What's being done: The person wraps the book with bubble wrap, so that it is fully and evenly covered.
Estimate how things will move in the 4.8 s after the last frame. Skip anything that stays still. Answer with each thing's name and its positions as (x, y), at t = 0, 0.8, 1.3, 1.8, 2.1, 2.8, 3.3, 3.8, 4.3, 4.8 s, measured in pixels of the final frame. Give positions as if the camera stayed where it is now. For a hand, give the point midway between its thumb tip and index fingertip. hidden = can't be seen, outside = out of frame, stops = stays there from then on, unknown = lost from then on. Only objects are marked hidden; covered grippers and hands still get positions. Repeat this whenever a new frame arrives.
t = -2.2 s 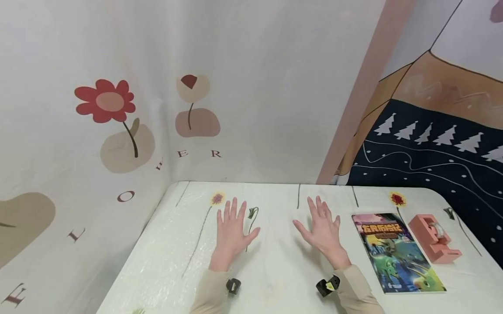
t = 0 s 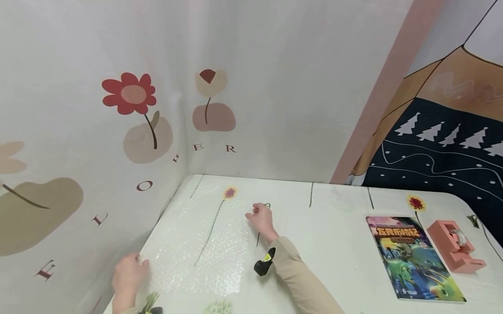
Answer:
clear bubble wrap sheet: (204, 241) (203, 240) (208, 237) (216, 238) (225, 239) (250, 241) (271, 246) (293, 249) (302, 249) (303, 250)
left hand: (132, 260) (132, 258) (139, 252) (149, 245) (158, 242) (181, 233) (200, 229) (221, 226) (233, 226) (236, 229)
right hand: (242, 210) (243, 206) (252, 204) (266, 204) (276, 207) (305, 217) (328, 227) (352, 238) (361, 252) (361, 264)

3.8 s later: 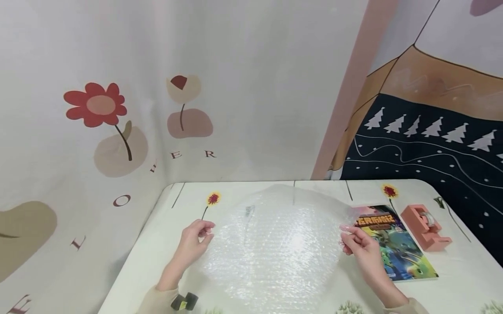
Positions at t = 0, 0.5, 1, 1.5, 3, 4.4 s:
clear bubble wrap sheet: (278, 248) (287, 247) stops
left hand: (205, 232) (218, 231) (221, 234) (223, 236) (222, 240) (310, 244)
right hand: (334, 231) (344, 243) (345, 255) (346, 263) (350, 266) (405, 253)

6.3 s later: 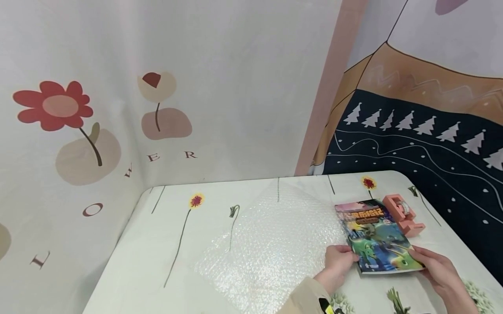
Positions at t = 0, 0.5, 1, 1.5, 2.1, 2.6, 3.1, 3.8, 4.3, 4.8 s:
colorful cartoon-cover book: (376, 235) (390, 234) (407, 235) (390, 225) (372, 218) (353, 214) (328, 214) (298, 220) (286, 228) (282, 239)
left hand: (349, 256) (359, 258) (369, 258) (353, 247) (337, 241) (318, 237) (294, 233) (265, 239) (253, 248) (249, 257)

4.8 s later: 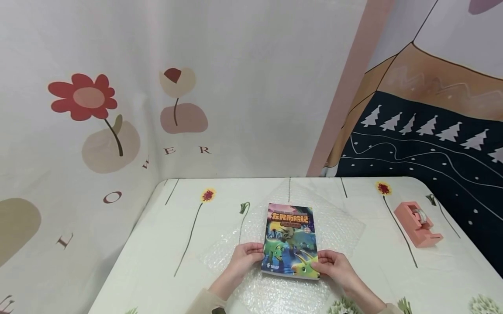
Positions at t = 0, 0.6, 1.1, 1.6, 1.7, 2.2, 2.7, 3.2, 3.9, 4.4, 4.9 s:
left hand: (257, 254) (257, 255) (272, 233) (272, 237) (272, 237) (272, 238) (271, 237) (268, 242) (275, 241) stops
right hand: (306, 262) (307, 271) (295, 291) outside outside outside (288, 275) (288, 256) (290, 253) (291, 254) (292, 249)

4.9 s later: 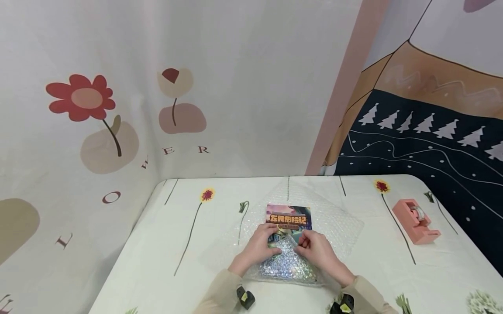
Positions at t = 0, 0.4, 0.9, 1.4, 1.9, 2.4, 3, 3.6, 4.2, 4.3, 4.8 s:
right hand: (291, 247) (291, 218) (293, 189) (290, 187) (290, 184) (290, 181) (288, 186) (288, 203) (287, 222) (287, 224) (287, 230)

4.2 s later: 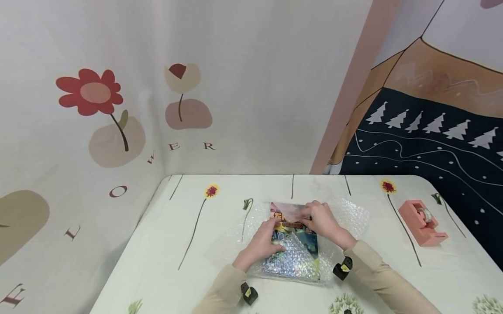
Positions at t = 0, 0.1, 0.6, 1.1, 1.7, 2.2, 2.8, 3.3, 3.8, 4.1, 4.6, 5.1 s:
right hand: (291, 221) (291, 223) (291, 228) (291, 230) (293, 232) (321, 211) (356, 211) (353, 210) (332, 198) (313, 195) (287, 200) (278, 205)

